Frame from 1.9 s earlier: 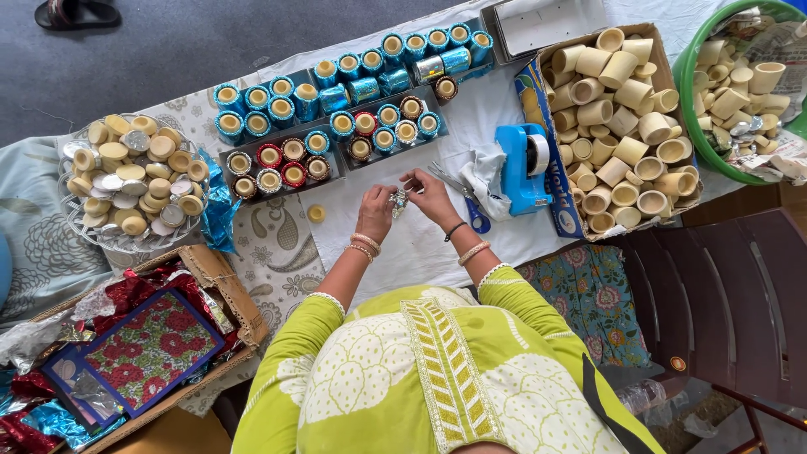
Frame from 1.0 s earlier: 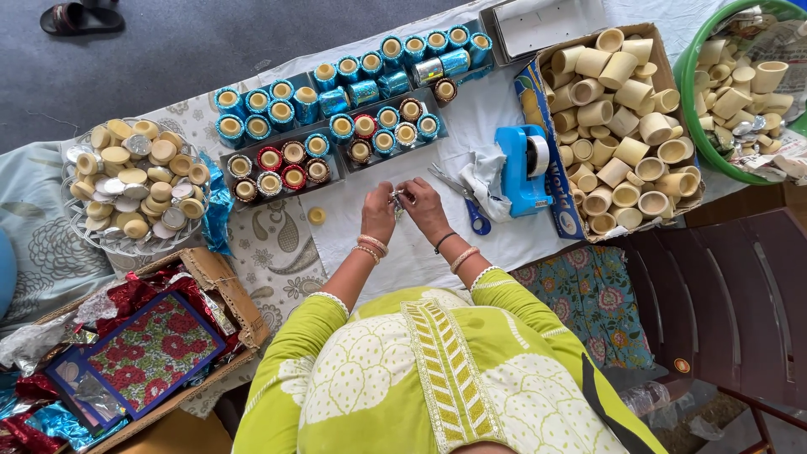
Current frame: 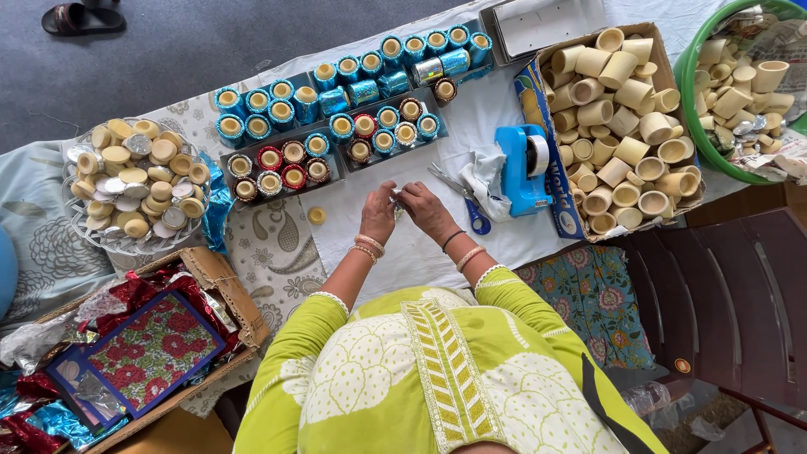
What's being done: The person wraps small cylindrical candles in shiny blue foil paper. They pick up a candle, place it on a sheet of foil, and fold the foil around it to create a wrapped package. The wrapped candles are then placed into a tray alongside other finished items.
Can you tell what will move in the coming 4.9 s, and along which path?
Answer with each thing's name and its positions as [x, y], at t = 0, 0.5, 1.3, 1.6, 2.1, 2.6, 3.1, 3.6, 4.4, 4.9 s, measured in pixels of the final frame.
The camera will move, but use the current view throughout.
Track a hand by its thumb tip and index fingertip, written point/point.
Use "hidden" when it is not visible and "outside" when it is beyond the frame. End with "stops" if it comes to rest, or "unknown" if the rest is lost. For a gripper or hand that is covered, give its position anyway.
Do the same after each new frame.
strip of clear tape: hidden hidden hidden hidden [544, 179] [544, 198] [542, 202] [484, 217] [405, 193] hidden
right hand: [403, 203]/[397, 196] [401, 201]/[400, 192] [489, 203]/[489, 193] [556, 191]/[554, 185] [550, 180]/[547, 185] [550, 192]/[553, 192] [541, 204]/[546, 204] [490, 219]/[493, 215] [406, 192]/[408, 191] [409, 197]/[419, 179]

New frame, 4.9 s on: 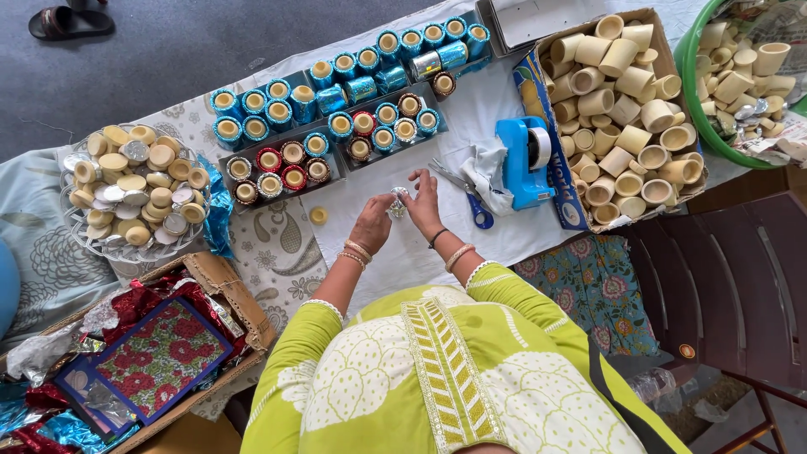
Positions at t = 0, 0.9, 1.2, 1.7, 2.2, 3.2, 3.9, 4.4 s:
left hand: [385, 216]/[393, 198] [391, 208]/[398, 184] [388, 198]/[384, 181] [391, 216]/[384, 191] [382, 216]/[382, 192] [383, 215]/[391, 204] [390, 210]/[387, 199] [388, 208]/[390, 198]
right hand: [402, 195]/[411, 177] [418, 186]/[409, 194] [411, 215]/[413, 190] [399, 211]/[389, 187] [392, 201]/[392, 195] [396, 217]/[394, 190] [396, 213]/[393, 192] [395, 205]/[399, 193]

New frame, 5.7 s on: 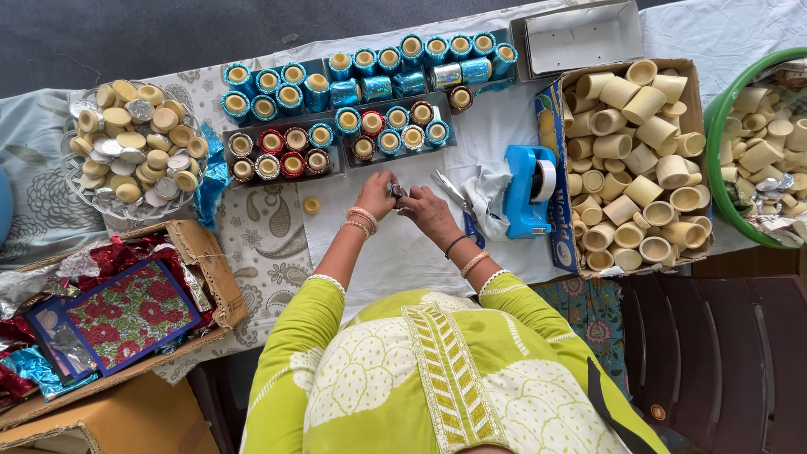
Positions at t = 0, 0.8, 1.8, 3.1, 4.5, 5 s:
left hand: [395, 198]/[394, 182] [384, 213]/[390, 210] [382, 210]/[390, 209] [386, 212]/[392, 211] [383, 214]/[395, 210] [385, 214]/[398, 208]
right hand: [400, 212]/[399, 205] [406, 208]/[403, 200] [404, 209]/[396, 197] [413, 210]/[398, 205] [398, 195]/[398, 188] [398, 198]/[397, 194]

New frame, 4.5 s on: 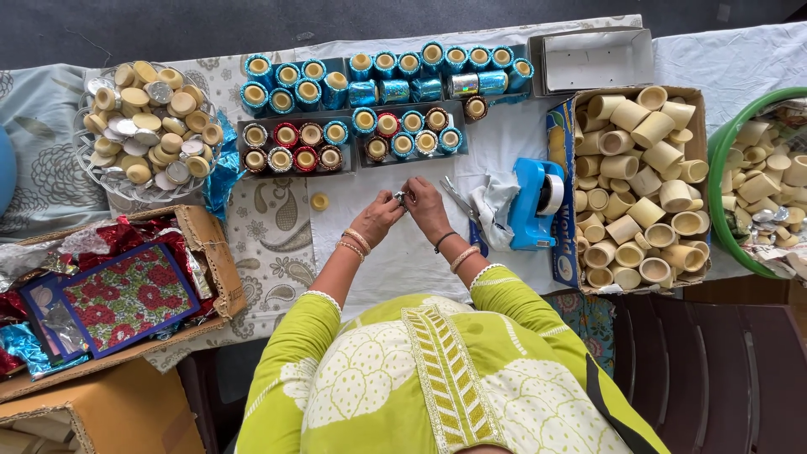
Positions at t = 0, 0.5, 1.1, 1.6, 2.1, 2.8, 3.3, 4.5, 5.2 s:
left hand: [388, 214]/[400, 211] [390, 214]/[404, 209] [389, 212]/[407, 206] [386, 211]/[402, 204] [400, 199]/[401, 189] [391, 197]/[397, 189] [402, 195]/[402, 187] [390, 212]/[412, 205] [390, 211]/[399, 211]
right hand: [405, 196]/[406, 189] [404, 199]/[404, 195] [404, 196]/[402, 191] [418, 195]/[413, 188] [410, 213]/[411, 207] [413, 219]/[410, 207] [418, 203]/[422, 193] [420, 224]/[416, 209] [416, 226]/[413, 213]

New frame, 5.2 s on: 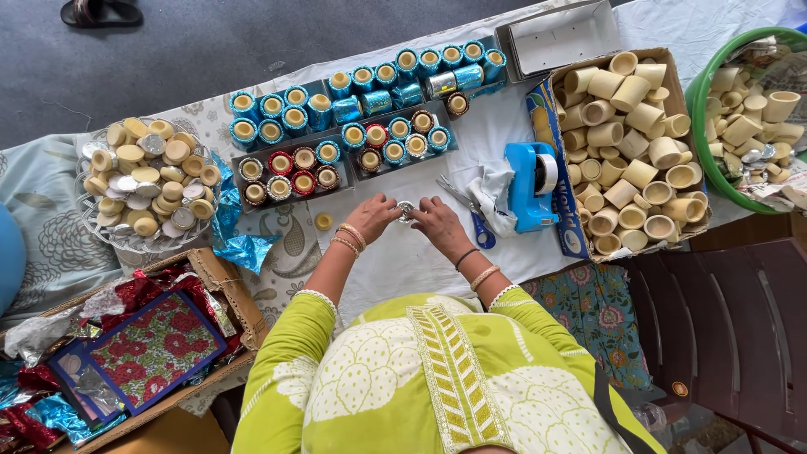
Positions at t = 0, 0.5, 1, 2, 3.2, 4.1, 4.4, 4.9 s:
left hand: [387, 216]/[396, 215] [397, 220]/[398, 215] [397, 201]/[393, 194] [397, 213]/[402, 200] [400, 225]/[408, 209] [397, 227]/[405, 213] [403, 209]/[400, 202] [404, 209]/[404, 205]
right hand: [415, 227]/[409, 214] [413, 224]/[410, 215] [420, 214]/[418, 200] [413, 222]/[414, 211] [415, 219]/[411, 213] [416, 216]/[411, 201] [410, 205]/[408, 195] [410, 209]/[412, 201]

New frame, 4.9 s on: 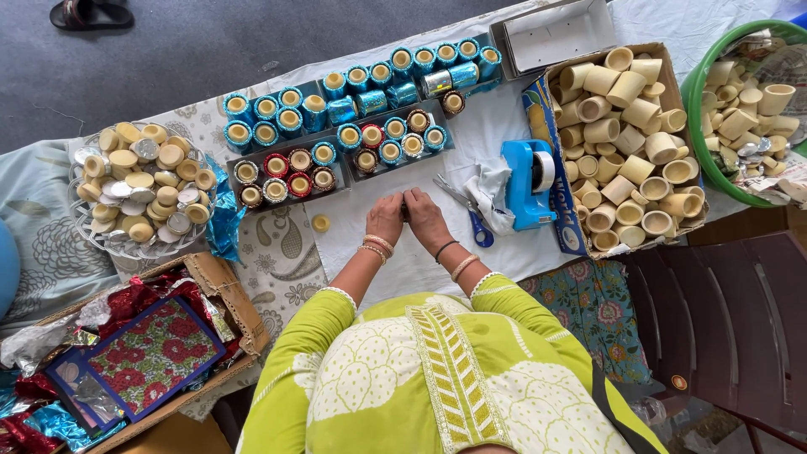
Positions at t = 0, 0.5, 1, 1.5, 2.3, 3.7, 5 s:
right hand: [406, 210]/[408, 202] [407, 207]/[409, 204] [414, 202]/[415, 195] [411, 220]/[409, 215] [407, 223]/[405, 218] [480, 203]/[481, 192] [540, 199]/[544, 200]

